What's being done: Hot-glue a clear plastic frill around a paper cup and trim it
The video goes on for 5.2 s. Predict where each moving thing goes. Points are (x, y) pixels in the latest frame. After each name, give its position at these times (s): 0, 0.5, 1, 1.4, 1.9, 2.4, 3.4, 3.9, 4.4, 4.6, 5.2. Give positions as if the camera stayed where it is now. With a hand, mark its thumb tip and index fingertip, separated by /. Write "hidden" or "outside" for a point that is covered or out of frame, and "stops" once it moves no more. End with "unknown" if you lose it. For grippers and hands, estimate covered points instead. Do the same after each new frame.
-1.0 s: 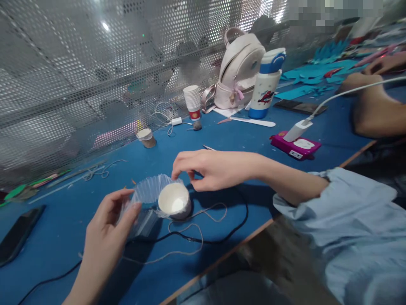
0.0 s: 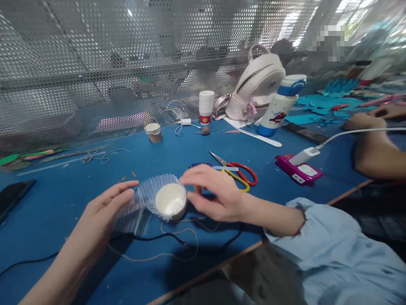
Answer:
short paper cup: (171, 202) (171, 202) (170, 203) (171, 203) (170, 203) (170, 205) (166, 207) stops
left hand: (137, 187)/(137, 183) (152, 196)/(142, 201) (153, 191)/(140, 202) (153, 192)/(140, 203) (153, 193)/(141, 202) (152, 193)/(141, 203) (150, 190)/(142, 201) (153, 194)/(140, 207) (151, 201)/(140, 211) stops
right hand: (188, 197)/(178, 188) (156, 173)/(166, 177) (177, 191)/(165, 180) (178, 187)/(166, 182) (174, 192)/(165, 185) (174, 188)/(172, 192) (168, 188)/(168, 187) (168, 196)/(166, 188) (163, 189)/(166, 190) (164, 193)/(167, 191) (172, 192)/(170, 191)

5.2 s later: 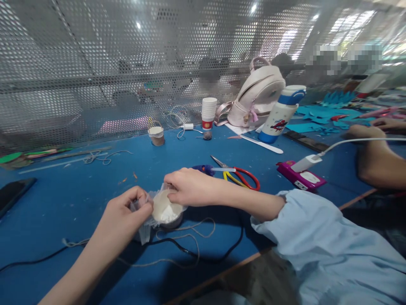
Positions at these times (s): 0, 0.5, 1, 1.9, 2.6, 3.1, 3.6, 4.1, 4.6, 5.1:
short paper cup: (167, 210) (167, 210) (168, 208) (168, 208) (168, 208) (167, 203) (168, 202) (168, 202) (167, 203) (168, 207)
clear pleated plastic frill: (148, 203) (148, 203) (145, 208) (145, 205) (145, 200) (149, 197) (153, 183) (160, 182) (162, 179) (160, 182)
left hand: (151, 201)/(141, 212) (153, 202)/(143, 211) (151, 189)/(141, 204) (137, 223)/(130, 199) (144, 201)/(139, 209) (154, 205)/(151, 207) (147, 180)/(141, 179) (168, 181)/(169, 184) (170, 181)/(160, 182) (170, 182)/(168, 181)
right hand: (174, 195)/(171, 194) (171, 192)/(171, 192) (173, 164)/(166, 171) (179, 163)/(179, 172) (181, 177)/(179, 183) (182, 212)/(171, 207) (179, 212)/(171, 211) (180, 212)/(174, 211) (181, 225)/(171, 215) (175, 193)/(165, 193)

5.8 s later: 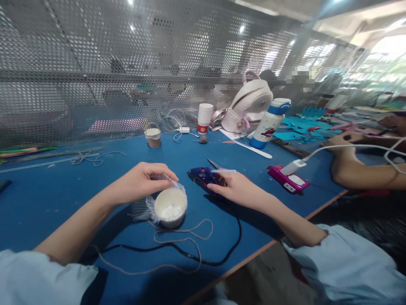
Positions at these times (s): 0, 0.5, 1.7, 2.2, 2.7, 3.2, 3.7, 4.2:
blue hot glue gun: (205, 177) (204, 176) (187, 208) (187, 215) (187, 215) (188, 219) (189, 208) (193, 202)
right hand: (208, 185)/(212, 184) (203, 184)/(205, 186) (194, 216)/(194, 209) (190, 221)/(195, 213) (199, 215)/(198, 215) (192, 223)/(195, 217) (189, 218)/(191, 213) (189, 213)/(183, 209)

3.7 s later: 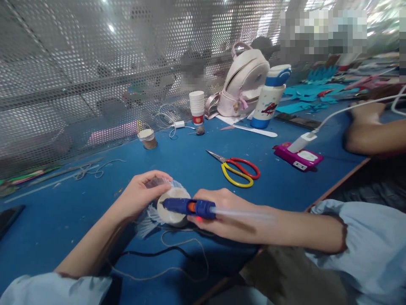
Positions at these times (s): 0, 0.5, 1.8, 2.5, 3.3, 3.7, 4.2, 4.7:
blue hot glue gun: (189, 208) (191, 201) (236, 158) (207, 174) hidden hidden (209, 171) (209, 171)
clear pleated plastic frill: (150, 218) (151, 219) (151, 217) (155, 204) (153, 202) (152, 204) (149, 198) (151, 191)
left hand: (174, 184)/(170, 182) (174, 185)/(171, 182) (172, 185)/(168, 182) (156, 206)/(161, 189) (147, 212)/(156, 209) (147, 217)/(158, 212) (146, 216)/(155, 206) (158, 197)/(150, 183)
right hand: (191, 218)/(193, 212) (188, 213)/(184, 209) (226, 166)/(223, 184) (212, 184)/(210, 179) (170, 195)/(164, 194) (169, 200)/(166, 201) (171, 191)/(163, 188) (174, 190)/(171, 188)

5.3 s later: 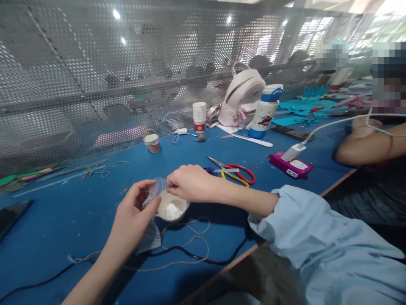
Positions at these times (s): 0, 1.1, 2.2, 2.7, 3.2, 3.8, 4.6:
short paper cup: (172, 207) (172, 207) (171, 207) (172, 205) (166, 206) (163, 208) (163, 209)
clear pleated plastic frill: (155, 191) (155, 192) (146, 203) (146, 200) (140, 196) (138, 196) (144, 201)
left hand: (162, 194)/(155, 184) (163, 193)/(157, 182) (144, 194)/(140, 182) (145, 205)/(142, 189) (137, 195)/(132, 181) (126, 195)/(124, 182) (144, 203)/(137, 206)
right hand: (169, 189)/(172, 190) (167, 190)/(171, 189) (171, 185)/(166, 188) (191, 188)/(173, 196) (179, 213)/(172, 215) (174, 220)/(172, 219) (168, 221)/(177, 223)

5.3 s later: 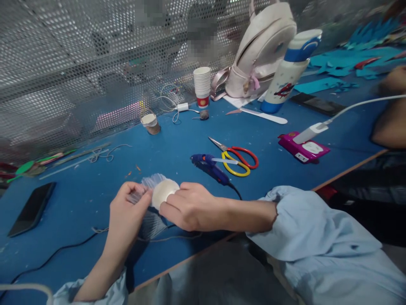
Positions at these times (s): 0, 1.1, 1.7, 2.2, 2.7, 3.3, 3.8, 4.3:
red and yellow scissors: (235, 158) (230, 157) (238, 170) (263, 209) (212, 209) (209, 209) (200, 217) (193, 224)
left hand: (153, 190)/(144, 194) (151, 190)/(152, 179) (153, 187)/(151, 182) (154, 185)/(150, 180) (158, 182)/(151, 177) (156, 184)/(152, 178) (157, 186)/(152, 178) (155, 186)/(147, 181)
right hand: (167, 206)/(172, 211) (233, 160)/(234, 154) unknown

